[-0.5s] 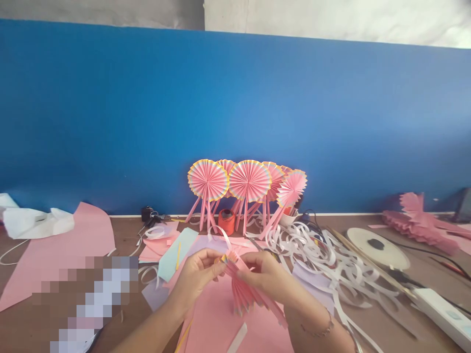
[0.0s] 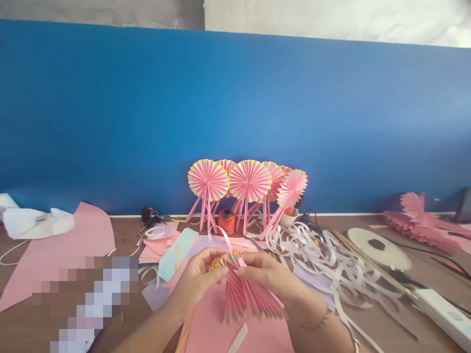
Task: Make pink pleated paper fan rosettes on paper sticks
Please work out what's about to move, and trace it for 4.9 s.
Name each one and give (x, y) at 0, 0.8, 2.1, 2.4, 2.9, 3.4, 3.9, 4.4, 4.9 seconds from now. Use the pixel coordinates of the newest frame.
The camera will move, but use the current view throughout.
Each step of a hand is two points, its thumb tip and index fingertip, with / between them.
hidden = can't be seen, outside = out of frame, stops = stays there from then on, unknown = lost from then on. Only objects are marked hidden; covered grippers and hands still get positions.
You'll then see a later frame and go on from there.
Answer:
pink pleated paper fan section: (254, 294) (238, 297) (238, 302) (222, 271) (221, 272) (218, 254) (226, 271) (226, 274) (226, 276)
thin white tape roll: hidden hidden (255, 235) (238, 248) (236, 248) (243, 256) (244, 301) (242, 290) (241, 295)
left hand: (230, 266)/(229, 255) (215, 251)/(213, 251) (218, 256)/(222, 256) (226, 275)/(229, 246) (217, 266)/(221, 274) (211, 264)/(221, 247) (219, 273)/(230, 253) (223, 275)/(235, 254) (225, 275)/(238, 256)
right hand: (236, 270)/(233, 276) (287, 244)/(284, 250) (261, 241)/(262, 251) (240, 267)/(236, 272) (235, 271)/(229, 272) (246, 255)/(243, 266) (242, 280)/(241, 291) (237, 276)/(242, 287) (236, 273)/(238, 290)

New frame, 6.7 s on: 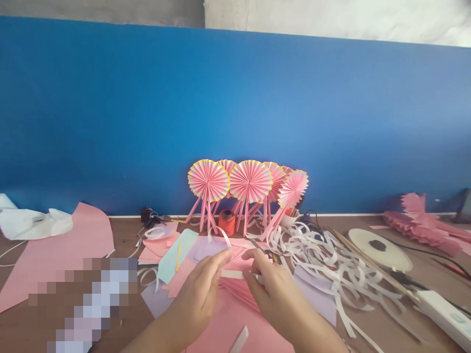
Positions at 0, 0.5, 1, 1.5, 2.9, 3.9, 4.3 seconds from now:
pink pleated paper fan section: (234, 263) (236, 265) (236, 279) (223, 273) (200, 257) (209, 261) (208, 262)
thin white tape roll: (258, 279) (256, 276) (241, 297) (242, 291) (251, 278) stops
white tape backing strip: (233, 275) (231, 274) hidden hidden (217, 266) (213, 267) (213, 268)
left hand: (219, 274)/(232, 253) (222, 276)/(236, 256) (223, 287)/(219, 244) (229, 282)/(221, 248) (205, 252)/(218, 238) (206, 257)/(228, 253) (206, 255)/(225, 251)
right hand: (251, 273)/(243, 263) (248, 267)/(245, 267) (236, 277)/(240, 284) (231, 266)/(237, 282) (233, 270)/(237, 274) (237, 267)/(233, 276) (235, 267)/(231, 276)

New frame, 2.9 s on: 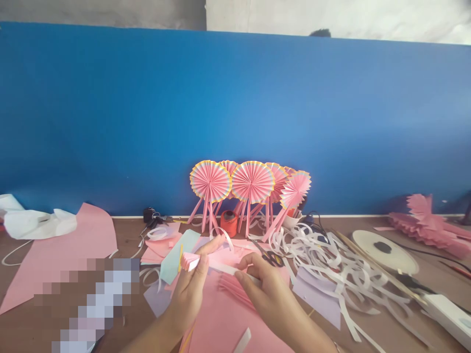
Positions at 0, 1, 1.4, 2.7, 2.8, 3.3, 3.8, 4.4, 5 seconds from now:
pink pleated paper fan section: (202, 258) (212, 262) (210, 263) (212, 261) (212, 261) (210, 261) (200, 270) (196, 262) (179, 292)
thin white tape roll: (254, 279) (250, 278) (251, 279) (252, 279) (252, 279) (252, 277) (254, 274) (257, 269) (252, 276)
white tape backing strip: (219, 267) (215, 269) (216, 269) (215, 264) (215, 264) (214, 264) (199, 273) (209, 263) hidden
left hand: (208, 253)/(221, 239) (209, 258)/(230, 254) (209, 256)/(228, 252) (203, 248)/(220, 241) (203, 247)/(219, 241) (205, 249)/(222, 240) (218, 259)/(228, 248) (211, 249)/(225, 244) (229, 269)/(231, 260)
right hand: (236, 271)/(239, 275) (240, 268)/(235, 278) (238, 269)/(234, 277) (238, 271)/(241, 268) (238, 271)/(240, 269) (238, 268)/(240, 272) (242, 268)/(240, 273) (246, 263)/(246, 265) (239, 271)/(237, 274)

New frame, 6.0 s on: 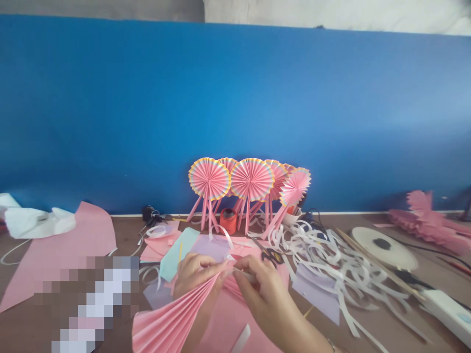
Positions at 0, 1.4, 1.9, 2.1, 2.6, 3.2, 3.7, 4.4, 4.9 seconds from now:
pink pleated paper fan section: (171, 320) (199, 263) (242, 259) (241, 264) (233, 272) (239, 273) (239, 274) (232, 269) (230, 271)
white tape backing strip: hidden (194, 265) (242, 258) (241, 266) (229, 285) (237, 277) (238, 277) hidden hidden
left hand: (217, 267)/(228, 263) (228, 260)/(228, 269) (221, 248)/(225, 259) (219, 258)/(226, 273) (225, 277)/(230, 294) (223, 275)/(230, 284) (225, 278)/(229, 291) (225, 284)/(229, 298) (225, 288)/(228, 303)
right hand: (236, 271)/(235, 281) (233, 272)/(240, 280) (264, 260)/(271, 270) (262, 245)/(255, 243) (234, 283)/(248, 299) (253, 277)/(263, 294) (257, 275)/(269, 292) (233, 278)/(230, 291) (234, 282)/(230, 297)

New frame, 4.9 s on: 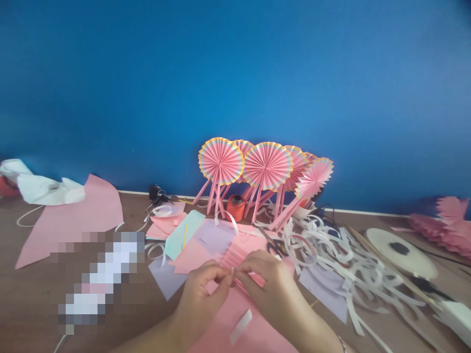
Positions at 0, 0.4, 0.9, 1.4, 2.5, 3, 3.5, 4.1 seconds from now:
pink pleated paper fan section: (238, 258) (237, 259) (237, 260) (237, 259) (236, 259) (243, 254) (226, 223) (228, 226)
pink pleated paper fan section: (263, 288) (263, 288) (263, 288) (263, 288) (263, 288) (263, 288) (263, 288) (243, 265)
white tape backing strip: hidden hidden hidden hidden (233, 274) (258, 249) hidden hidden
left hand: (231, 274)/(233, 288) (230, 280)/(235, 291) (231, 279)/(236, 290) (233, 279)/(236, 291) (229, 279)/(235, 291) (223, 261)/(226, 271) (201, 232)/(203, 235) (205, 234)/(206, 238)
right hand: (241, 270)/(237, 283) (245, 272)/(239, 287) (245, 274)/(240, 287) (246, 275)/(238, 287) (245, 274)/(237, 287) (271, 247)/(267, 249) (338, 239)/(327, 244) (240, 269)/(236, 262)

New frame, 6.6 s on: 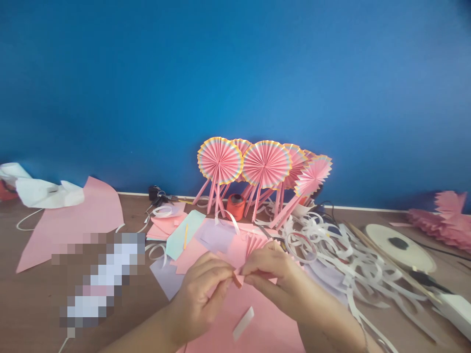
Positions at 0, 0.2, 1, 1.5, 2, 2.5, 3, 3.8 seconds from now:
pink pleated paper fan section: (233, 273) (233, 273) (231, 277) (232, 271) (234, 277) (231, 278) (223, 261) (221, 256)
pink pleated paper fan section: (255, 249) (256, 249) (263, 256) (254, 252) (256, 254) (253, 259) (252, 252) (250, 252)
left hand: (226, 280)/(240, 284) (227, 281)/(243, 278) (234, 290)/(233, 288) (225, 280)/(233, 278) (225, 285)/(233, 285) (230, 293)/(223, 283) (226, 261)/(235, 258) (216, 250)/(224, 241)
right hand: (247, 275)/(241, 281) (249, 275)/(242, 284) (242, 277)/(237, 284) (236, 273)/(254, 278) (244, 274)/(250, 281) (241, 275)/(253, 282) (240, 267)/(243, 277) (247, 263)/(258, 280)

